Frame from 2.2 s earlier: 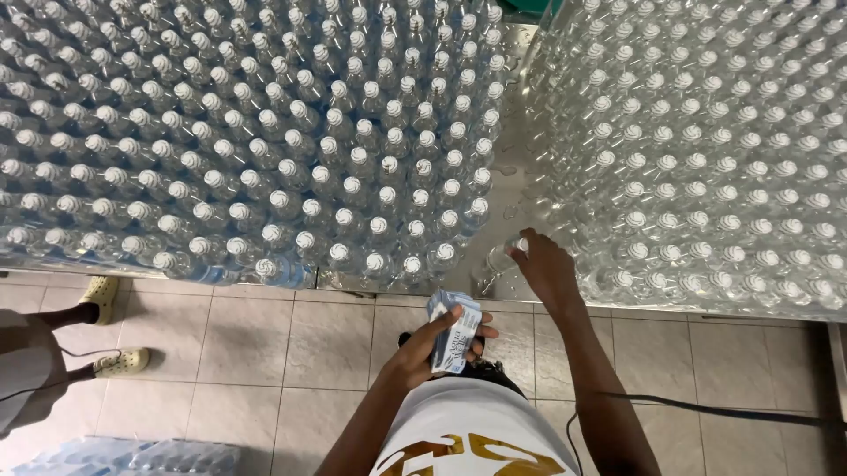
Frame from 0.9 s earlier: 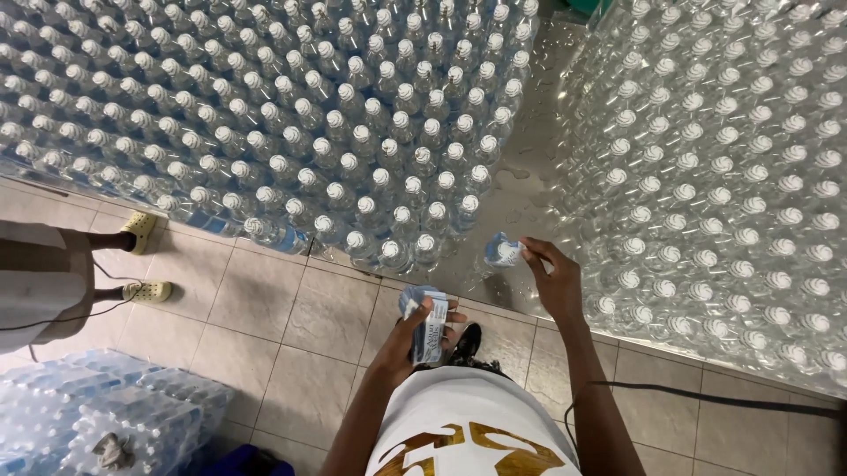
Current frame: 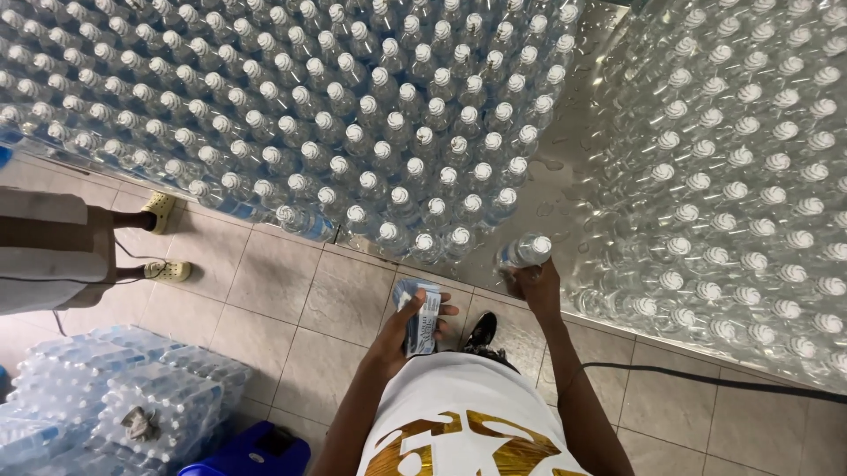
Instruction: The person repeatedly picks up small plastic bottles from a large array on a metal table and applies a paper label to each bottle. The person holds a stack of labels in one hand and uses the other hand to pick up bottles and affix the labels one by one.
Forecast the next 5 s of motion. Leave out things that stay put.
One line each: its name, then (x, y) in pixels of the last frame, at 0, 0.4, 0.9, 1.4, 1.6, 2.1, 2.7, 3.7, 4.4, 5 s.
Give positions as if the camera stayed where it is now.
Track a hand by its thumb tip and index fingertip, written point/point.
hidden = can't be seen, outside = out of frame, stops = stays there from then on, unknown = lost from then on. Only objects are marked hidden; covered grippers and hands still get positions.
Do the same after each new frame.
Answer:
stack of blue and white labels: (420, 316) (413, 318) (460, 320) (494, 325) (510, 326) (542, 335) (513, 334) (476, 331) (526, 290) (508, 282)
clear bottle with white cap: (524, 254) (488, 237) stops
clear bottle with white cap: hidden hidden (606, 303) (549, 268) (554, 267) (554, 267) (554, 267) (559, 269) (561, 269) (554, 264)
blue and white label: hidden hidden hidden hidden hidden (556, 342) (568, 271) (562, 270) (560, 271) (544, 268)
left hand: (420, 291)/(448, 297) (414, 294)/(444, 300) (469, 298)/(493, 314) (502, 303)/(531, 315) (518, 304)/(543, 320) (557, 317)/(580, 339) (516, 314)/(540, 315) (479, 312)/(503, 309) (550, 283)/(556, 271) (520, 271)/(524, 257)
right hand: (506, 266)/(534, 243) (480, 260)/(515, 226) (623, 302)/(638, 296) (550, 269)/(564, 257) (537, 318)/(548, 284) (571, 328)/(574, 307) (591, 264)/(587, 251) (558, 289)/(584, 245) (561, 284)/(577, 247) (543, 283)/(576, 235)

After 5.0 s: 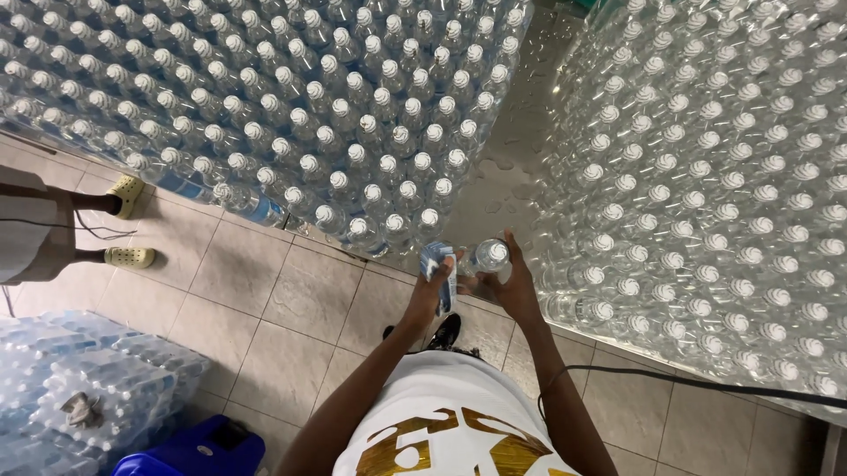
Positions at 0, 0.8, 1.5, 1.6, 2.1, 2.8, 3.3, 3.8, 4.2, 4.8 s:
stack of blue and white labels: (439, 271) (349, 319) (333, 334) (346, 338) (412, 332) (462, 264) (426, 266) (418, 259) (401, 222) (399, 216)
clear bottle with white cap: (487, 257) (459, 264) (420, 254) stops
clear bottle with white cap: hidden hidden hidden hidden (577, 185) (494, 217) stops
blue and white label: (479, 260) (447, 269) hidden hidden hidden hidden hidden hidden hidden hidden
blue and white label: hidden hidden hidden hidden hidden hidden (441, 277) (475, 264) (514, 217) (505, 215)
left hand: (449, 260)/(458, 249) (338, 298)/(366, 288) (327, 315)/(359, 308) (344, 321)/(376, 316) (419, 315)/(452, 316) (469, 244)/(502, 255) (441, 256)/(468, 267) (428, 247)/(459, 261) (410, 209)/(435, 217) (406, 201)/(432, 210)
right hand: (476, 274)/(511, 230) (431, 278)/(459, 258) (447, 293)/(477, 268) (502, 299)/(513, 283) (572, 168)/(602, 164) (501, 228)/(507, 204) (449, 275)/(459, 249) (476, 252)/(482, 233) (519, 223)/(520, 194) (520, 211)/(523, 200)

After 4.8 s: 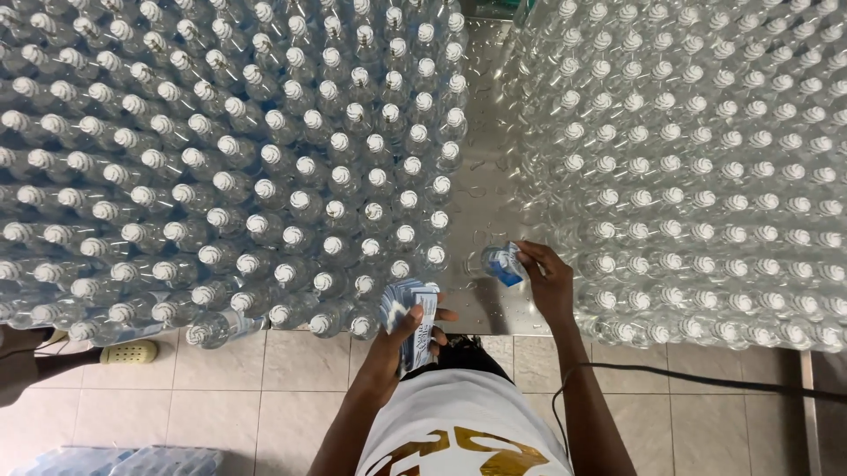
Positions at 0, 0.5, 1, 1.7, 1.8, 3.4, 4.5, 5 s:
stack of blue and white labels: (413, 320) (412, 319) (402, 326) (385, 303) (386, 298) (366, 284) (443, 313) (456, 317)
clear bottle with white cap: (494, 260) (492, 260) (488, 263) (495, 151) (494, 138) outside stops
clear bottle with white cap: hidden hidden hidden hidden hidden (492, 76) (490, 195) (490, 195)
blue and white label: (506, 264) (490, 261) (476, 263) (484, 159) (485, 147) hidden hidden hidden
left hand: (419, 309)/(441, 297) (420, 310)/(442, 301) (412, 314)/(434, 298) (390, 286)/(412, 277) (389, 281)/(411, 271) (361, 280)/(389, 266) (446, 295)/(473, 307) (466, 302)/(493, 311)
right hand: (520, 257)/(519, 244) (489, 278)/(515, 241) (474, 280)/(487, 256) (471, 165)/(499, 142) (471, 149)/(496, 132) (488, 62)/(489, 50) (460, 303)/(458, 272) (478, 304)/(471, 266)

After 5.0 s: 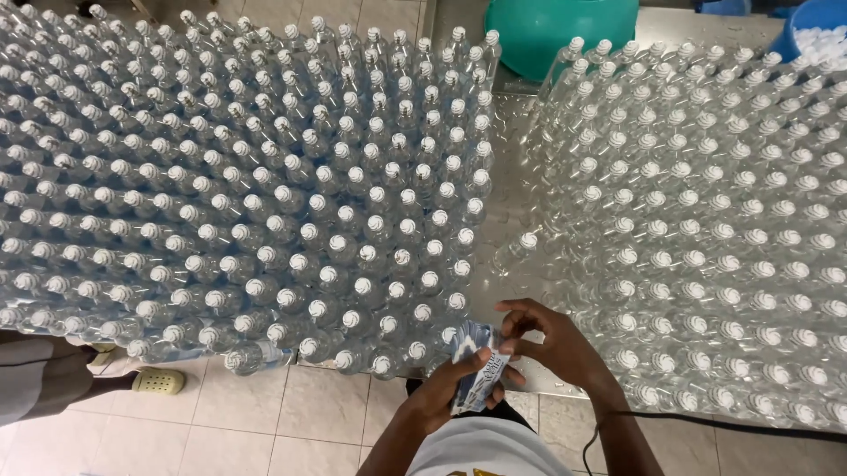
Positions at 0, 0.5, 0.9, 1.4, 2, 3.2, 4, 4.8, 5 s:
stack of blue and white labels: (479, 364) (478, 356) (457, 345) (449, 347) (442, 347) (401, 362) (434, 349) (459, 380) (458, 381)
clear bottle with white cap: (515, 253) (515, 253) (515, 253) (515, 253) (521, 248) (520, 140) (501, 75) stops
clear bottle with white cap: hidden hidden hidden hidden hidden hidden (591, 190) (503, 303) (503, 303)
blue and white label: hidden (501, 344) (519, 276) (529, 241) (523, 246) (512, 155) hidden hidden hidden
left hand: (489, 349)/(515, 361) (492, 349)/(510, 357) (463, 330)/(490, 333) (453, 331)/(483, 332) (447, 330)/(474, 333) (400, 353)/(431, 347) (429, 332)/(461, 332) (467, 367)/(492, 367) (468, 370)/(495, 371)
right hand: (501, 353)/(496, 316) (502, 340)/(497, 316) (533, 277)/(534, 263) (546, 229)/(542, 220) (519, 261)/(544, 226) (508, 164)/(524, 146) (582, 186)/(594, 187) (495, 337)/(499, 308) (480, 369)/(481, 347)

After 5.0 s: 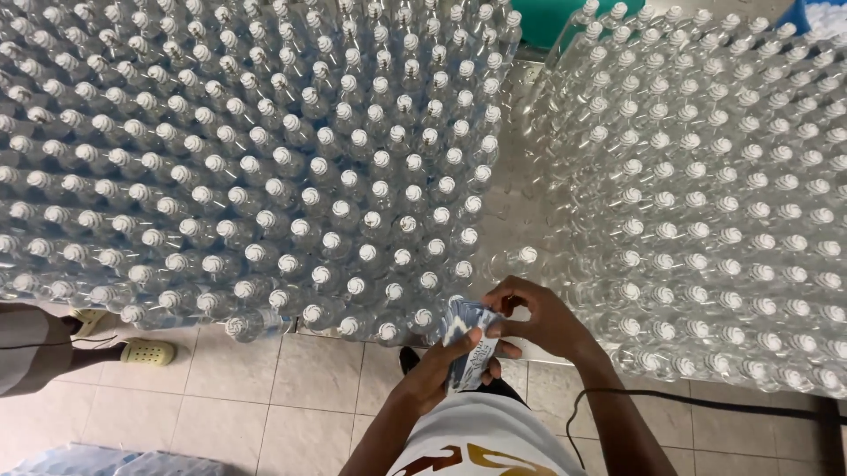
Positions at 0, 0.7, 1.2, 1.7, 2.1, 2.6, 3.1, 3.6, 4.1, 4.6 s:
stack of blue and white labels: (468, 340) (466, 329) (459, 324) (457, 325) (454, 323) (442, 304) (431, 299) (431, 309) (448, 324) (462, 347)
clear bottle with white cap: (513, 262) (513, 262) (519, 258) (514, 260) (519, 242) (534, 166) (524, 98) (509, 63) stops
clear bottle with white cap: hidden hidden hidden hidden hidden hidden hidden hidden (576, 165) (507, 267)
blue and white label: hidden (546, 266) (521, 262) (504, 265) (506, 250) (522, 180) (514, 117) hidden hidden hidden
left hand: (480, 328)/(504, 331) (475, 316)/(500, 318) (467, 313)/(492, 314) (465, 314)/(489, 315) (462, 309)/(484, 312) (446, 289)/(469, 291) (434, 284)/(458, 283) (431, 292)/(455, 290) (451, 306)/(477, 305) (466, 331)/(496, 330)
right hand: (489, 329)/(489, 308) (554, 250)/(549, 237) (534, 276)/(535, 241) (500, 275)/(537, 240) (495, 258)/(508, 244) (510, 182)/(527, 177) (502, 123)/(524, 106) (525, 121)/(525, 105) (575, 156)/(587, 156) (508, 277)/(521, 258)

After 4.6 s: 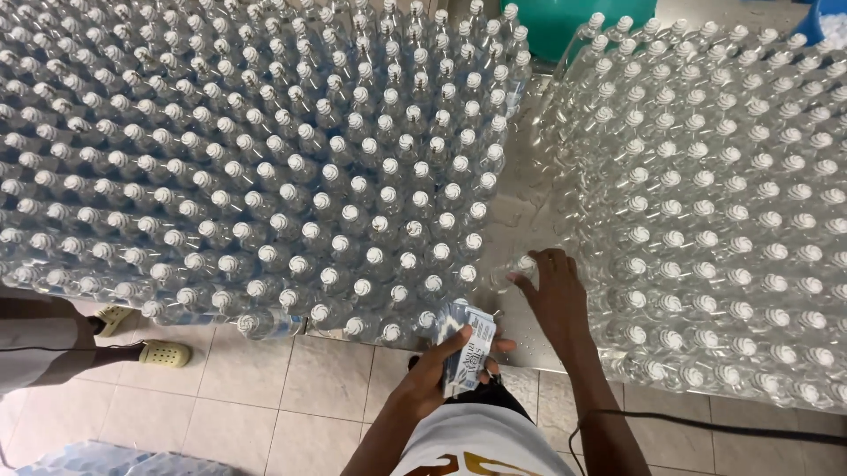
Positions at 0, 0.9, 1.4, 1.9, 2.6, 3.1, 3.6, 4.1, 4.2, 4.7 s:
stack of blue and white labels: (466, 345) (471, 345) (457, 335) (455, 329) (439, 318) (435, 306) (447, 317) (467, 343) (460, 349) (436, 332)
clear bottle with white cap: (513, 271) (516, 270) (516, 270) (514, 274) (537, 140) (520, 105) stops
clear bottle with white cap: hidden hidden hidden hidden hidden hidden (574, 166) (538, 237) (523, 251) (523, 251)
blue and white label: hidden (509, 307) (520, 269) (504, 276) (528, 152) (513, 123) stops
left hand: (470, 329)/(500, 330) (477, 334)/(503, 333) (462, 319)/(486, 322) (462, 315)/(486, 317) (442, 301)/(464, 302) (437, 287)/(460, 287) (450, 299)/(476, 299) (471, 328)/(499, 329) (466, 332)/(494, 333) (432, 321)/(458, 318)
right hand: (513, 279)/(527, 262) (527, 297)/(528, 283) (541, 279)/(539, 257) (502, 284)/(520, 263) (519, 163)/(539, 149) (569, 123)/(583, 103) (568, 155)/(580, 152) (540, 215)/(544, 214) (548, 178)/(544, 175) (498, 132)/(519, 107)

